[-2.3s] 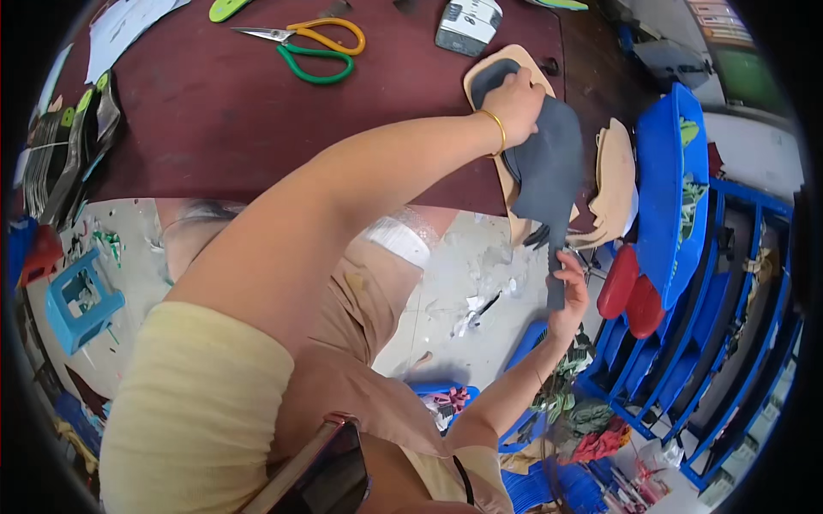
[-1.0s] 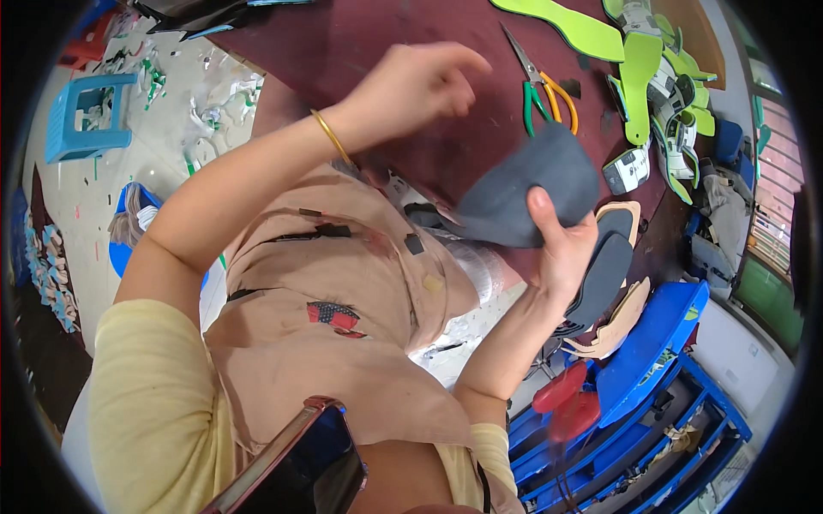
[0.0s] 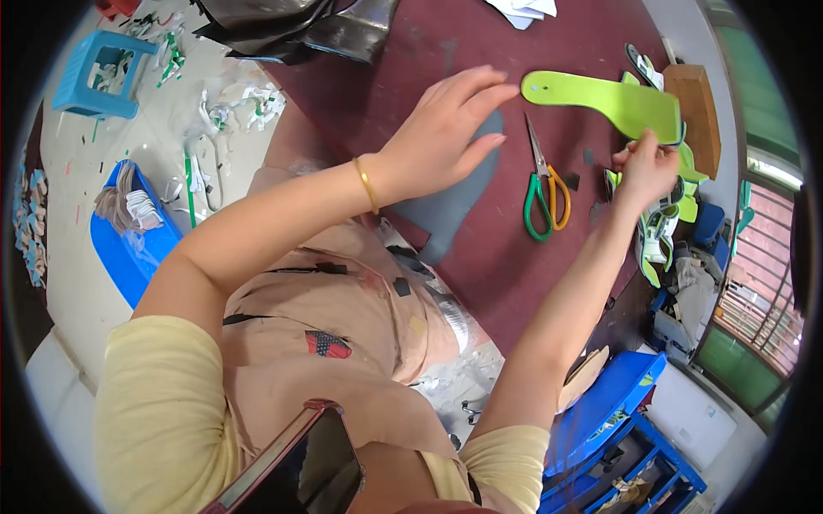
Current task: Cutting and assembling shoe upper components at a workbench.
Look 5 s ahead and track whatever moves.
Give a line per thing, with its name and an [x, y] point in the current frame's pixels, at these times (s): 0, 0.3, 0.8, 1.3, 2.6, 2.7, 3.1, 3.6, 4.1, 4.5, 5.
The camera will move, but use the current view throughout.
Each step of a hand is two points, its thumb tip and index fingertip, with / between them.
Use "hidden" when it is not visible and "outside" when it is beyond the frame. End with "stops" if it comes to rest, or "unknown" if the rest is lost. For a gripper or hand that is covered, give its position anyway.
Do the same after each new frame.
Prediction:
lime green insole with white underside: [607, 100] [649, 256] [574, 349] [577, 345] [583, 345] [584, 344] [583, 342] [591, 352] [558, 335] [554, 336] [583, 324]
left hand: [495, 142]/[512, 94] [573, 290]/[584, 220] [495, 297]/[500, 287] [492, 313]/[494, 303] [459, 336]/[459, 327] [464, 333]/[466, 323] [472, 319]/[485, 315] [453, 331]/[451, 323] [499, 337]/[496, 326] [495, 329]/[494, 328] [485, 321]/[469, 332]
right hand: [649, 130]/[649, 137] [682, 303]/[686, 291] [592, 321]/[589, 287] [595, 320]/[594, 289] [601, 325]/[601, 299] [601, 324]/[601, 297] [598, 314]/[594, 289] [612, 332]/[612, 314] [578, 303]/[571, 294] [571, 308]/[566, 300] [559, 288]/[596, 283]

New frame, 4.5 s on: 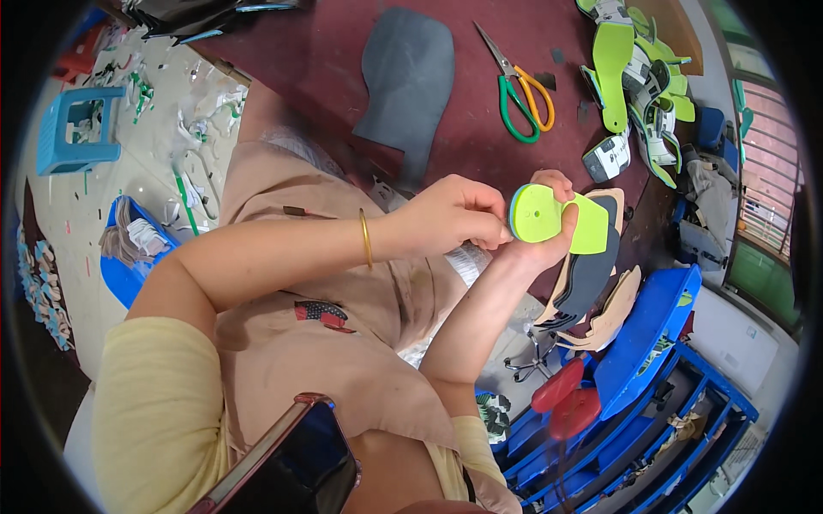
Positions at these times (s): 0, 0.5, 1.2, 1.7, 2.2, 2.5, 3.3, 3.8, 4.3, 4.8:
dark grey leather cover piece: [405, 81] [405, 81] [409, 84] [460, 169] [438, 174] [429, 165] [431, 168] [411, 163] [402, 159] [393, 153]
lime green insole with white underside: [561, 218] [591, 198] [560, 241] [558, 196] [494, 191] [488, 176] [486, 169] [467, 179] [452, 179] [446, 166]
left hand: [498, 238]/[497, 239] [481, 226]/[470, 249] [401, 26]/[378, 12] [489, 119]/[507, 140] [456, 96]/[503, 129] [444, 84]/[504, 124] [483, 112]/[511, 125] [462, 83]/[489, 100] [468, 89]/[485, 114] [455, 76]/[476, 99]
right hand: [580, 207]/[572, 198] [556, 177]/[598, 169] [515, 230]/[552, 211] [545, 222]/[539, 153] [445, 222]/[511, 212] [435, 201]/[502, 200] [441, 207]/[502, 187] [471, 197]/[472, 171] [491, 213]/[479, 181] [472, 210]/[461, 179]

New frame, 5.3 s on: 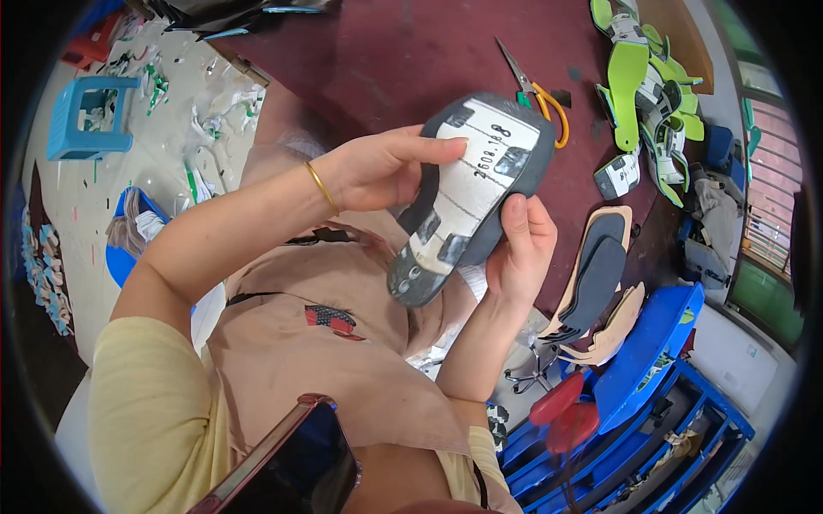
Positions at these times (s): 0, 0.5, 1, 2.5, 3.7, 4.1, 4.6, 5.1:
dark grey leather cover piece: [424, 199] [417, 187] [419, 189] [424, 171] [493, 181] [451, 185] [442, 178] [443, 180]
lime green insole with white underside: [468, 190] [462, 185] [469, 182] [469, 173] [558, 248] [508, 209] [501, 191] [503, 188]
left hand: [465, 141]/[487, 143] [467, 136]/[483, 137] [480, 155]/[487, 142] [488, 133]/[491, 123] [501, 161]/[505, 171] [478, 105]/[520, 150] [472, 82]/[528, 143] [482, 94]/[532, 151]
right hand: [515, 196]/[497, 188] [503, 199]/[515, 189] [504, 208]/[513, 202] [534, 212]/[534, 210] [521, 299]/[537, 214] [455, 247]/[508, 225] [453, 233]/[499, 217] [451, 228]/[499, 208]

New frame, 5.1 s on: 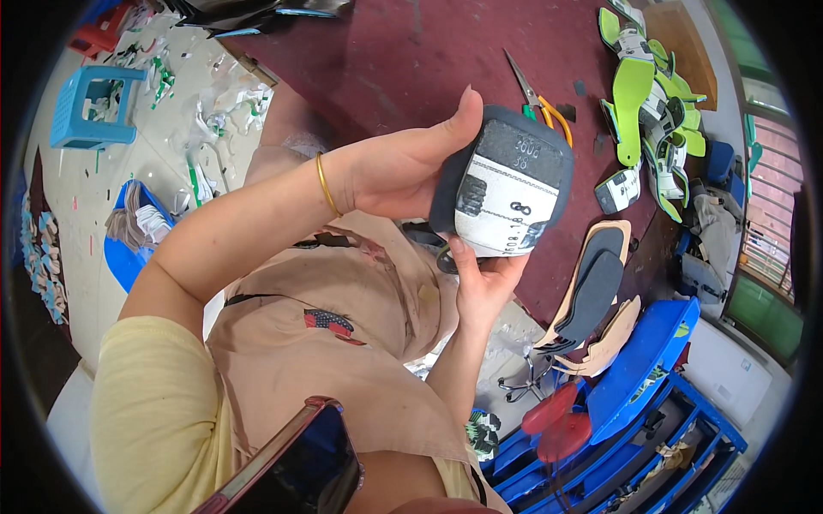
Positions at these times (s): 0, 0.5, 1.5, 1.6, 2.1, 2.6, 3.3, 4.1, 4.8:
dark grey leather cover piece: [447, 190] [427, 182] [424, 167] [445, 172] [437, 199] [435, 196] [502, 215] [492, 187] [500, 164]
lime green insole with white underside: [507, 200] [489, 205] [481, 181] [497, 184] [484, 212] [497, 179] [500, 232] [495, 222] [496, 207]
left hand: [491, 109]/[537, 166] [487, 130]/[514, 145] [511, 121]/[520, 133] [504, 145]/[515, 144] [490, 149]/[498, 160] [503, 180]/[508, 153] [496, 165]/[495, 201] [484, 234]/[479, 203] [501, 198]/[494, 195]
right hand: [453, 238]/[501, 219] [491, 235]/[501, 207] [482, 240]/[486, 200] [490, 228]/[501, 198] [519, 219]/[498, 205] [496, 219]/[503, 191] [552, 229]/[514, 194] [519, 223]/[503, 197] [512, 217]/[513, 188]

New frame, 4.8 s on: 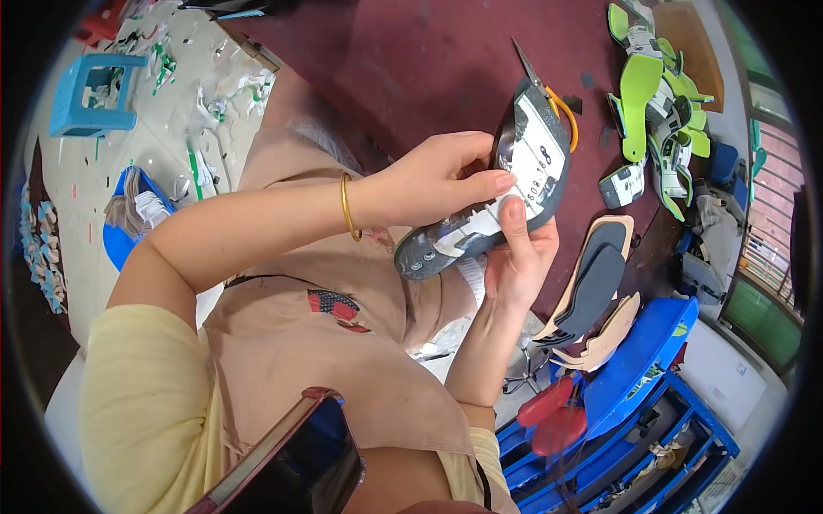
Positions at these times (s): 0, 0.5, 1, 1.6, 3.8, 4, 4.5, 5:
dark grey leather cover piece: [507, 152] [541, 222] [525, 225] [485, 204] [496, 128] [507, 134] [521, 166] [450, 157]
lime green insole with white underside: [502, 195] [520, 172] [515, 181] [485, 198] [500, 119] [505, 125] [503, 169] [424, 183]
left hand: [507, 186]/[500, 183] [494, 151]/[460, 184] [501, 146]/[484, 171] [513, 193]/[507, 179] [523, 137]/[525, 122] [509, 147]/[513, 125] [492, 190]/[470, 147] [485, 162]/[462, 151]
right hand: [518, 206]/[519, 177] [495, 205]/[515, 194] [500, 191]/[519, 181] [517, 203]/[503, 172] [526, 163]/[527, 168] [517, 159]/[528, 165] [583, 226]/[585, 219] [494, 190]/[491, 185]

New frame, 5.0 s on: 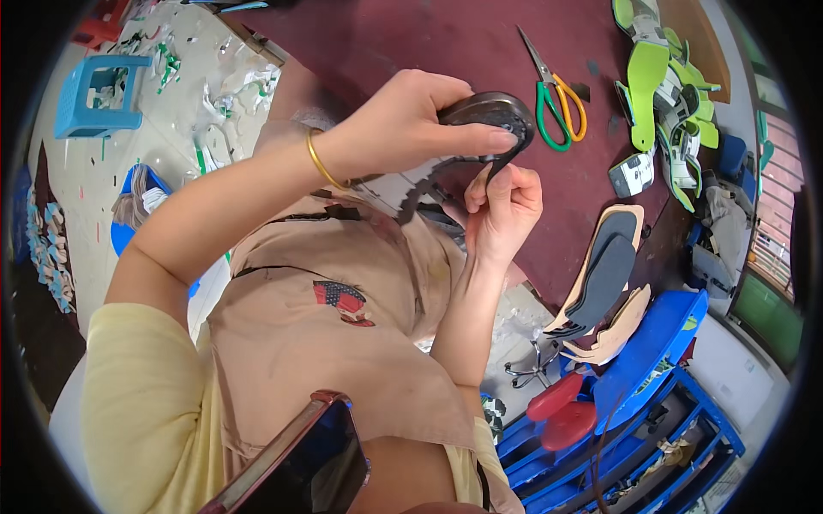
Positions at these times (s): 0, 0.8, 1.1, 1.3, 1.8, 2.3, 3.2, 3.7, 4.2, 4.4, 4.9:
dark grey leather cover piece: [457, 141] [431, 168] [411, 150] [417, 174] [442, 180] [448, 193] [452, 190] [416, 196] [409, 212] [401, 208] [432, 226]
lime green insole with white underside: [431, 167] [406, 164] [379, 182] [377, 209] [398, 216] [403, 222] [446, 168] [423, 190] [429, 200] [428, 197] [452, 218]
green and orange handled scissors: [552, 90] [555, 88] [541, 145] [508, 191] [490, 190] [496, 182] [580, 108] stops
left hand: [492, 144]/[469, 135] [476, 81]/[470, 105] [462, 49]/[460, 83] [489, 69]/[488, 106] [482, 99]/[477, 128] [491, 104]/[491, 132] [510, 85]/[518, 127] [526, 106]/[510, 141] [515, 142]/[513, 169] [524, 147]/[519, 175] [507, 183]/[501, 165]
right hand: [503, 174]/[499, 170] [559, 120]/[565, 105] [508, 161]/[559, 126] [467, 244]/[505, 153] [469, 192]/[488, 165] [477, 176]/[513, 144] [516, 161]/[518, 158] [500, 140]/[506, 174] [545, 138]/[519, 126] [558, 147]/[523, 117] [591, 161]/[570, 152]

